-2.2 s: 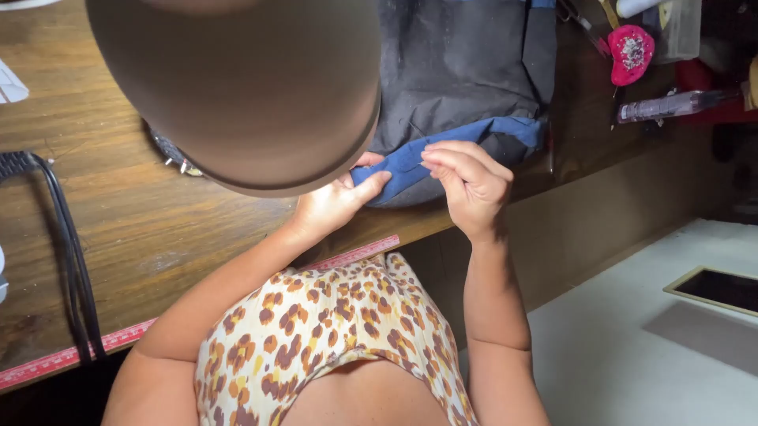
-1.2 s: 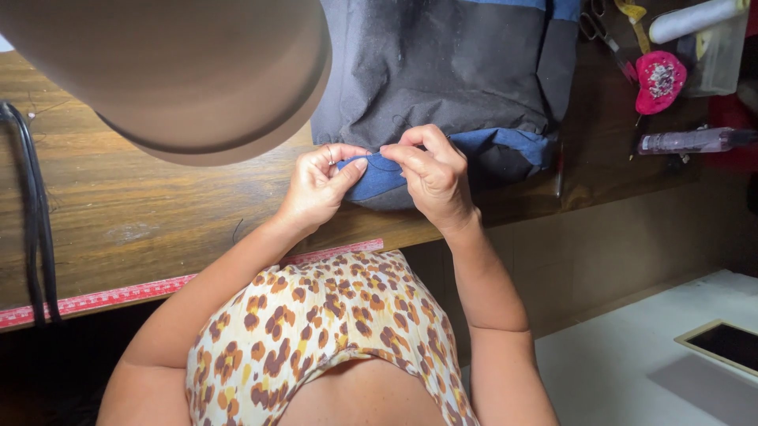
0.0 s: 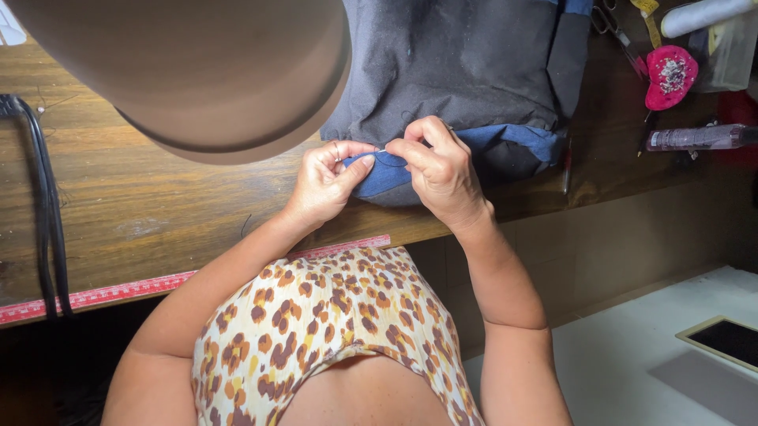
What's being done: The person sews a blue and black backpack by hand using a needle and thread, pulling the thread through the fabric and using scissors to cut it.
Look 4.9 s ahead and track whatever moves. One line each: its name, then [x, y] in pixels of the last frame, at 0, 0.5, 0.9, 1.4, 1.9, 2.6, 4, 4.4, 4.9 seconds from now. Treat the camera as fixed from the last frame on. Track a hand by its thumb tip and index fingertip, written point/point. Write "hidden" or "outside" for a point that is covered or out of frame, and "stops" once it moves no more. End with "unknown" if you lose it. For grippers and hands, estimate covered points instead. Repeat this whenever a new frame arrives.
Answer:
blue and black backpack: [456, 85] [456, 84] [455, 88] [454, 90] [458, 87] [465, 81] [482, 75] [476, 82] [479, 85]
sewing needle with thread: [380, 150] [379, 150] [379, 152] [376, 156] [382, 161] [392, 150] [360, 159] hidden hidden
left hand: [370, 156]/[377, 148] [369, 157]/[376, 147] [370, 158]/[376, 148] [369, 159]/[373, 146] [371, 163]/[377, 147] [371, 158]/[378, 145] [364, 163]/[370, 152] [378, 176]/[380, 165] [371, 171]/[374, 172]
right hand: [406, 142]/[390, 152] [403, 143]/[390, 153] [390, 144]/[387, 152] [379, 153]/[382, 150] [384, 163]/[392, 166] [405, 148]/[403, 148] [355, 156]/[363, 167] [259, 241]/[263, 241] [365, 340]/[345, 330]

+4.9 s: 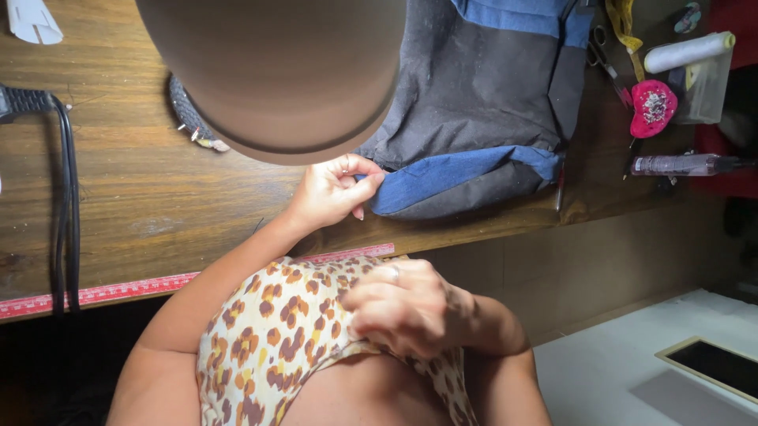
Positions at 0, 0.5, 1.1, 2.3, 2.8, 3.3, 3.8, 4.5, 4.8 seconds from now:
blue and black backpack: [483, 101] [484, 99] [482, 99] [471, 99] [478, 99] [476, 98] [470, 98] [473, 84] [473, 84]
sewing needle with thread: hidden hidden hidden hidden [452, 203] [376, 172] [376, 167] hidden hidden
red seam ripper: [560, 188] [560, 188] [560, 188] [560, 188] [560, 188] [560, 188] [560, 188] [560, 188] [563, 166]
left hand: [379, 177]/[381, 179] [364, 170]/[361, 176] [359, 161]/[362, 167] [335, 165]/[348, 162] [342, 159]/[352, 154] [340, 161]/[354, 159] [304, 176]/[305, 188] [332, 164]/[326, 162] [304, 143]/[309, 157]
right hand: [378, 330]/[357, 321] [357, 353]/[335, 349] [356, 422]/[335, 399] unknown

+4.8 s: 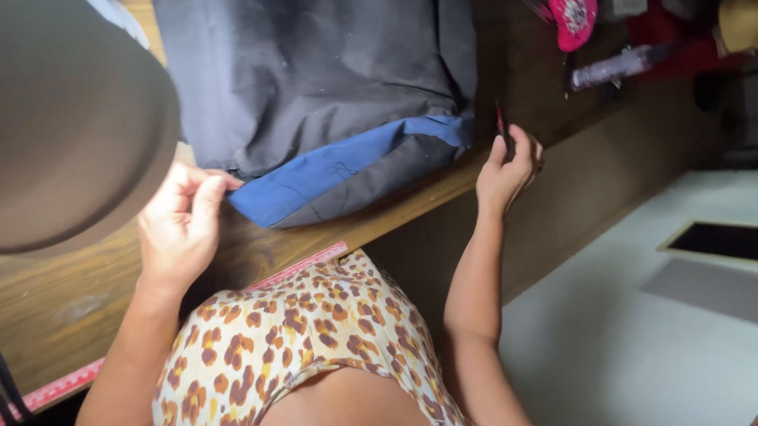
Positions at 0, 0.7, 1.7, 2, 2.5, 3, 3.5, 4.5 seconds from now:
metal scissors: [512, 8] [512, 8] [536, 136] [529, 120] [557, 131] [531, 104] [315, 230] [439, 39]
red seam ripper: [501, 125] [510, 129] [484, 136] [470, 140] stops
left hand: [217, 174]/[228, 186] [215, 157]/[240, 171] [219, 120]/[230, 132] [223, 111]/[229, 125] [238, 119]/[247, 133] [221, 123]/[234, 135] [231, 123]/[239, 127] [157, 266]/[115, 268]
right hand: [501, 136]/[512, 127] [509, 132]/[521, 126] [546, 139]/[544, 138] [530, 153]/[531, 152] [547, 136]/[568, 128] [565, 97]/[550, 83] [392, 241]/[386, 185] [445, 95]/[462, 43]

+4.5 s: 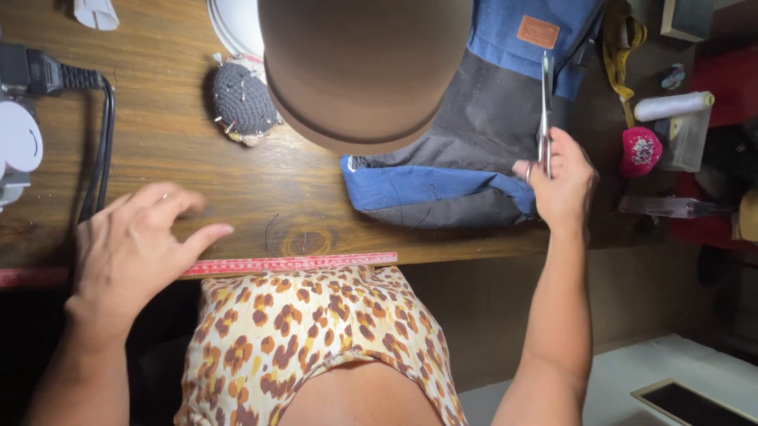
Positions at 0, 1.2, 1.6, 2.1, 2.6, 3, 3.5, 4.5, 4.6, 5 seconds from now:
blue and black backpack: [480, 106] [473, 117] [464, 124] [466, 123] [460, 126] [461, 125] [470, 124] stops
sewing needle with thread: hidden hidden [388, 205] [471, 372] [441, 294] [421, 241] [400, 184] stops
metal scissors: [545, 124] [582, 156] [580, 162] stops
left hand: [235, 229]/[202, 219] [369, 183]/[366, 179] [372, 170]/[373, 178] [365, 195]/[353, 182] [346, 167]/[331, 165] [356, 166]/[346, 175] [388, 169]/[369, 190] [385, 170]/[358, 199] stops
right hand: [515, 170]/[544, 133] [586, 169]/[595, 158] [389, 203]/[391, 209] [479, 381]/[477, 378] outside [613, 399]/[614, 393] [409, 187]/[405, 185] [412, 191]/[406, 187] stops

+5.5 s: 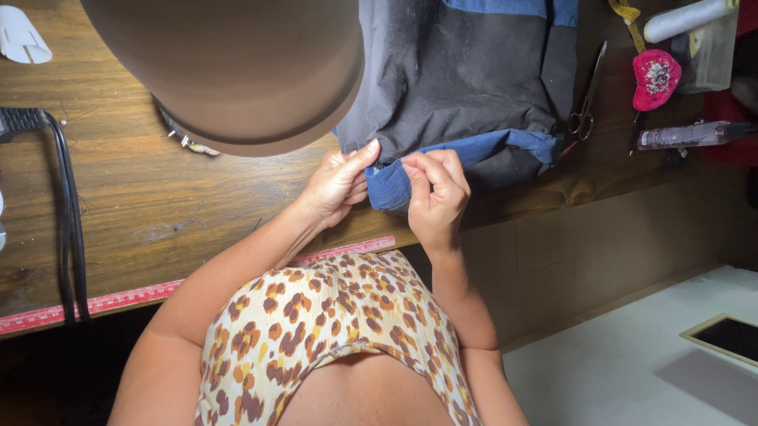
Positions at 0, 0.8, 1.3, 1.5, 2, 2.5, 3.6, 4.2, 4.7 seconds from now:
left hand: [379, 144]/[359, 178] [378, 147]/[359, 179] [378, 146]/[358, 177] [377, 146]/[358, 178] [377, 147]/[357, 177] [379, 146]/[360, 177] [377, 145]/[359, 173] [373, 159]/[355, 172] [375, 156]/[354, 171]

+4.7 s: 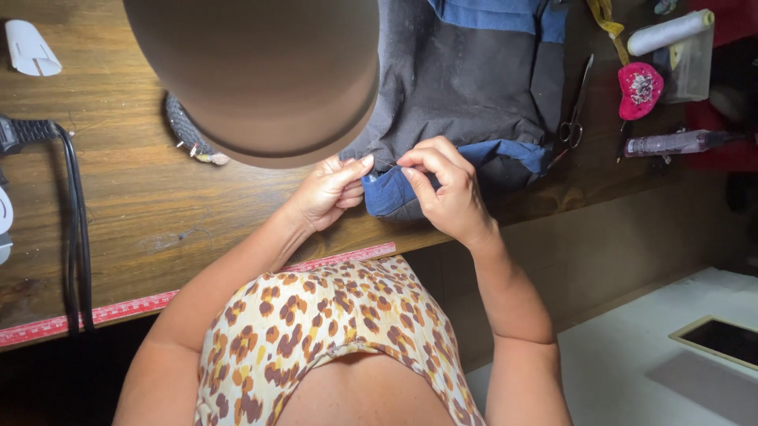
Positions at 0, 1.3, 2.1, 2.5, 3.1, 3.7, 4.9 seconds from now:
blue and black backpack: [462, 97] [484, 95] [484, 95] [484, 95] [471, 104] [460, 101] [457, 107]
left hand: [375, 161]/[355, 177] [373, 227]/[364, 223] [438, 274]/[416, 266] [444, 310]/[410, 290] [412, 205]/[392, 181] [396, 186]/[388, 170] [390, 185]/[390, 175]
right hand: [400, 167]/[398, 163] [17, 318]/[16, 323] [94, 316]/[72, 331] [438, 219]/[402, 254] [756, 161]/[746, 146] [430, 159]/[414, 167] [425, 159]/[411, 171]

